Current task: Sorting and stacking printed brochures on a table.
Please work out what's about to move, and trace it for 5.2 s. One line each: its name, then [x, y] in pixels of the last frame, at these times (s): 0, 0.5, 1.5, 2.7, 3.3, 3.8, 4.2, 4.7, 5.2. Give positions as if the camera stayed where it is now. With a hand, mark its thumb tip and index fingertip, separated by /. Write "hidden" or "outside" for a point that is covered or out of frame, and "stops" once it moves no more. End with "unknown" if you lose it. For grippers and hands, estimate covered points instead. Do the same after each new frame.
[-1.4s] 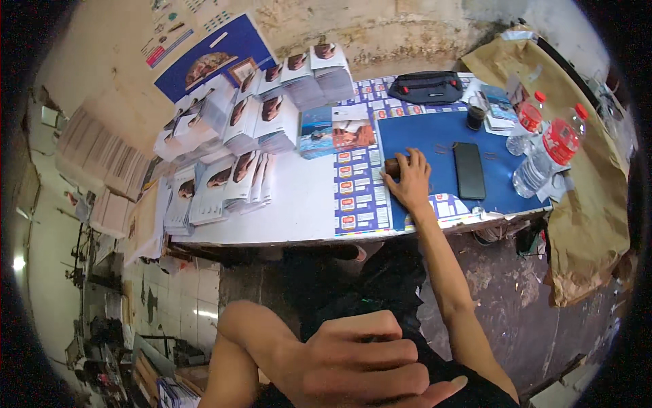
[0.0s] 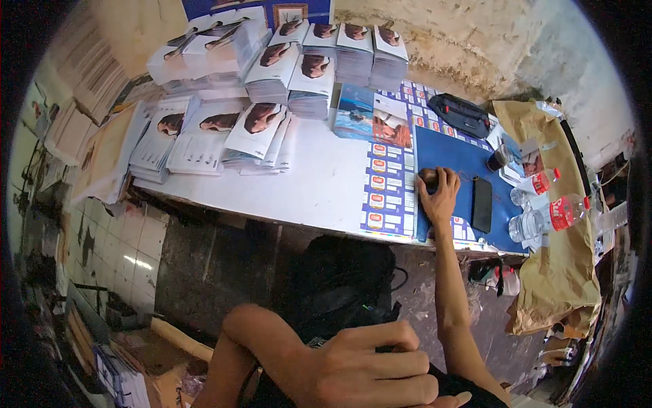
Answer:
clear cup of dark drink: [497, 160] [497, 160] [497, 160] [496, 155] [506, 291] [534, 314] [557, 269] [517, 273] [505, 155]
left hand: [459, 396]/[414, 401] [482, 272]/[451, 274] [410, 199]/[390, 196] [351, 152]/[341, 131] [350, 152]/[342, 131] [351, 151]/[344, 131] [352, 151]/[343, 131] [350, 152]/[342, 131] [349, 156]/[343, 133]
right hand: [420, 177]/[438, 166] [419, 185]/[436, 170] [422, 180]/[440, 169] [489, 150]/[506, 149] [492, 289]/[532, 227] [543, 277]/[547, 269] [563, 279]/[568, 276] [505, 270]/[527, 220] [496, 154]/[513, 151]

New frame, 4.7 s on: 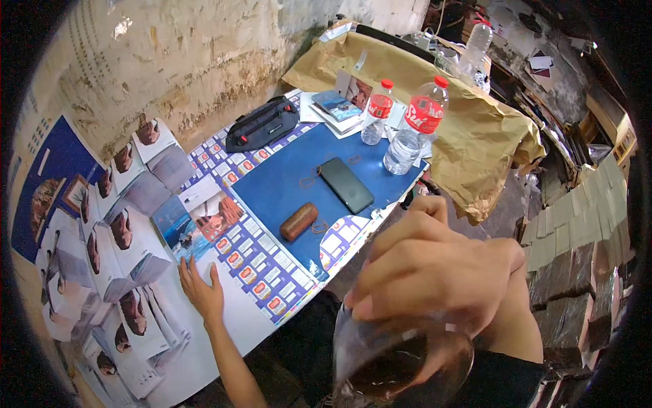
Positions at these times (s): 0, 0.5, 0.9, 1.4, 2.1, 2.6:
clear cup of dark drink: [397, 362] [321, 126] [331, 131] [320, 134] stops
printed brochure with blue and white pages: [195, 220] [195, 220] [195, 220] [196, 220] [248, 293] [240, 295]
left hand: [212, 262]/[191, 253] [214, 267]/[193, 255] [214, 268]/[192, 256] [198, 260]/[191, 250] [230, 322]/[227, 311] [229, 314]/[229, 305]
right hand: [381, 365]/[362, 311] [316, 136]/[330, 114] [321, 134]/[338, 121] [347, 138]/[357, 127] [265, 279]/[255, 263] [263, 294]/[244, 272]

